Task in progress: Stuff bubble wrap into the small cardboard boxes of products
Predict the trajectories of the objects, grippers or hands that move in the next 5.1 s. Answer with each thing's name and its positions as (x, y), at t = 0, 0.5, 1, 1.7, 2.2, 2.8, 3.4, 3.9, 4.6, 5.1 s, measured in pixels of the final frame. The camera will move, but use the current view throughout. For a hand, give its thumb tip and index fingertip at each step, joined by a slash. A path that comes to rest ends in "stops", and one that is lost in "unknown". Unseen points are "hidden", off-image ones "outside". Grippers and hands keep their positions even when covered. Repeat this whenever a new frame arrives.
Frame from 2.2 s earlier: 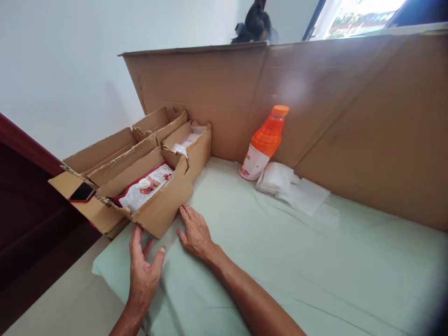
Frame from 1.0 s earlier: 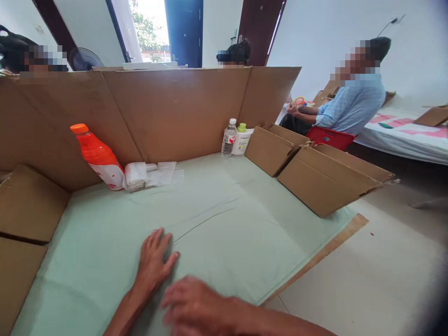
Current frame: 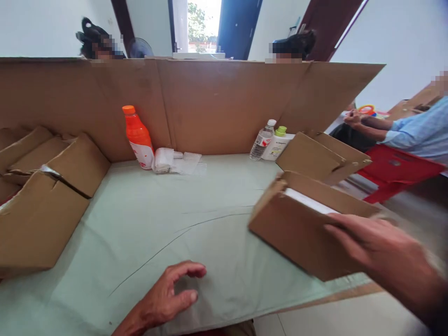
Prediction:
small cardboard box with white product carton: (315, 227) (207, 234) (215, 195) (219, 179) (216, 179) (212, 177) (212, 177) (215, 179) (208, 180) (208, 180)
strip of bubble wrap: (164, 159) (164, 159) (164, 159) (167, 158) (145, 159) (141, 231) (137, 229) (137, 229) (137, 229) (125, 244)
left hand: (194, 292)/(202, 271) (160, 289)/(152, 248) (181, 223)/(174, 198) (162, 168)/(164, 158) (132, 164)/(134, 162) (132, 218)/(131, 216) (134, 199)/(131, 192) (178, 208)/(179, 186) (109, 291)/(120, 272) (106, 301)/(115, 257)
right hand: (314, 232)/(307, 226) (264, 233)/(259, 224) (232, 215)/(233, 215) (225, 199)/(228, 199) (224, 200)/(226, 197) (222, 202)/(225, 196) (232, 205)/(235, 197) (223, 200)/(227, 196) (187, 247)/(182, 241) (141, 287)/(135, 289)

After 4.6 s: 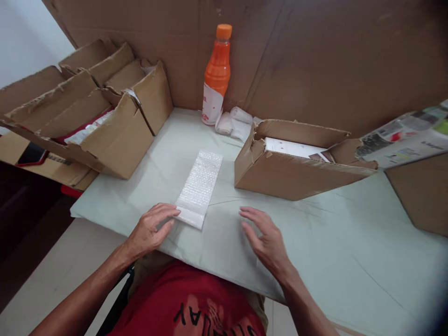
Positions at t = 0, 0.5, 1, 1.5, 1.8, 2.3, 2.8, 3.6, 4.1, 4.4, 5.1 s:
strip of bubble wrap: (199, 189) (191, 193) (189, 203) (190, 206) (191, 203) (193, 202) (199, 198) (195, 206) (188, 213) (188, 205) (192, 222)
left hand: (173, 223)/(183, 214) (169, 228)/(181, 200) (167, 238)/(179, 227) (171, 229)/(177, 214) (168, 229)/(173, 211) (172, 225)/(178, 210) (179, 215)/(187, 201) (179, 220)/(185, 206) (174, 224)/(182, 209) (177, 208)/(179, 195) (188, 227)/(181, 199)
right hand: (245, 222)/(239, 213) (196, 232)/(190, 231) (194, 248)/(189, 242) (196, 254)/(190, 246) (190, 246)/(182, 240) (201, 236)/(195, 230) (193, 236)/(190, 224) (203, 234)/(199, 224) (198, 232)/(193, 220) (194, 226)/(189, 214) (204, 234)/(201, 223)

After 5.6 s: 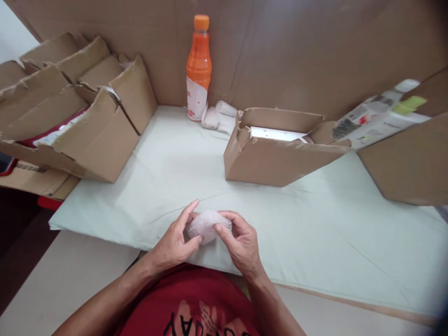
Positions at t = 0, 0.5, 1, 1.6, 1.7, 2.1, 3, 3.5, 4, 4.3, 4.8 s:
small cardboard box with white product carton: (279, 150) (279, 150) (283, 151) (276, 151) (275, 150) (279, 148) (311, 161) (176, 130) (156, 103) (153, 95) (151, 97)
strip of bubble wrap: (209, 226) (246, 220) (273, 119) (252, 125) (252, 127) (246, 131) (258, 146) (147, 140) (145, 114) hidden hidden
left hand: (198, 236)/(197, 201) (217, 212)/(218, 185) (238, 177)/(233, 153) (235, 176)/(232, 152) (235, 176)/(233, 152) (234, 176)/(233, 153) (253, 182)/(248, 152) (172, 174)/(150, 153) (173, 151)/(155, 131) (169, 142)/(155, 124) (166, 143)/(156, 127)
right hand: (215, 224)/(214, 219) (260, 217)/(257, 211) (280, 109)/(283, 109) (247, 125)/(249, 125) (247, 124)/(250, 128) (242, 130)/(245, 131) (316, 176)/(318, 171) (204, 134)/(205, 124) (180, 126)/(180, 119) (176, 130)/(176, 116) (175, 135)/(175, 127)

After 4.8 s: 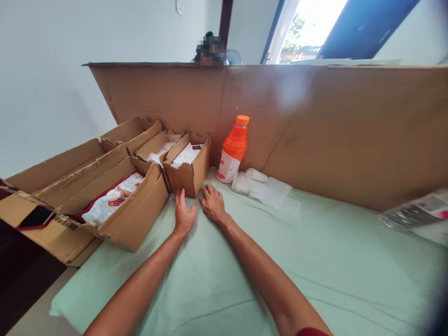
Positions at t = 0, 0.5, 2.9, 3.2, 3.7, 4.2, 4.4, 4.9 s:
small cardboard box with white product carton: outside outside (288, 259) (297, 267) (291, 261) (275, 253) (282, 254) (278, 219)
strip of bubble wrap: (276, 196) (276, 196) (276, 196) (276, 196) (329, 201) (402, 300) stops
left hand: (191, 206)/(184, 189) (212, 234)/(210, 222) (243, 272)/(230, 245) (241, 271)/(226, 241) (239, 270)/(225, 243) (243, 276)/(227, 246) (241, 269)/(229, 245) (242, 244)/(227, 220)
right hand: (201, 198)/(202, 188) (223, 314)/(220, 281) unknown

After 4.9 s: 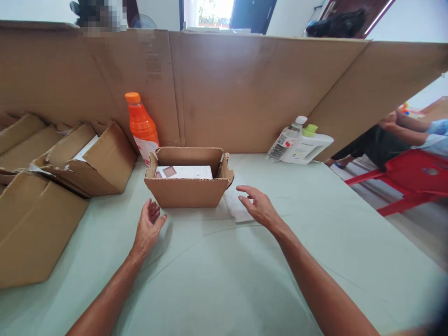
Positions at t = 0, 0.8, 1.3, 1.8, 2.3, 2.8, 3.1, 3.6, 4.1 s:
strip of bubble wrap: (239, 207) (233, 237) (230, 259) (227, 287) (227, 300) (219, 325) (218, 311) (228, 308) (234, 298)
left hand: (166, 212)/(154, 197) (191, 301)/(197, 267) (207, 326)/(218, 279) outside/(215, 305) outside/(207, 296) outside/(205, 314) outside/(203, 321) (208, 335)/(216, 304) (210, 314)/(218, 293)
right hand: (238, 196)/(231, 188) (241, 279)/(235, 275) (237, 307)/(232, 299) outside/(230, 321) outside outside outside outside (247, 333)/(241, 314)

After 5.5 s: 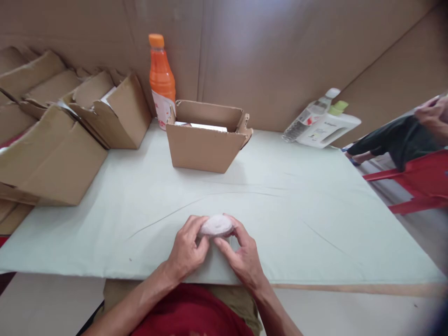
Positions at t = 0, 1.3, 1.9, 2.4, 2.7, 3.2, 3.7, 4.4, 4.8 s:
small cardboard box with white product carton: (208, 138) (206, 167) (197, 180) (198, 181) (198, 181) (199, 173) (73, 159) stops
strip of bubble wrap: (216, 226) (302, 197) (239, 172) (237, 175) (235, 176) (231, 166) (100, 124) (95, 125) (95, 125)
left hand: (205, 236)/(213, 222) (190, 179)/(197, 187) (191, 207)/(209, 202) (181, 219)/(205, 215) (161, 217)/(148, 191) (172, 216)/(155, 190) (110, 206)/(68, 194) (121, 216)/(101, 205) (120, 221)/(113, 207)
right hand: (220, 234)/(222, 219) (316, 194)/(313, 186) (246, 168)/(244, 172) (251, 169)/(250, 177) (245, 209)/(247, 186) (228, 192)/(230, 188) (129, 161)/(127, 139) (136, 211)/(130, 199) (145, 249)/(139, 228)

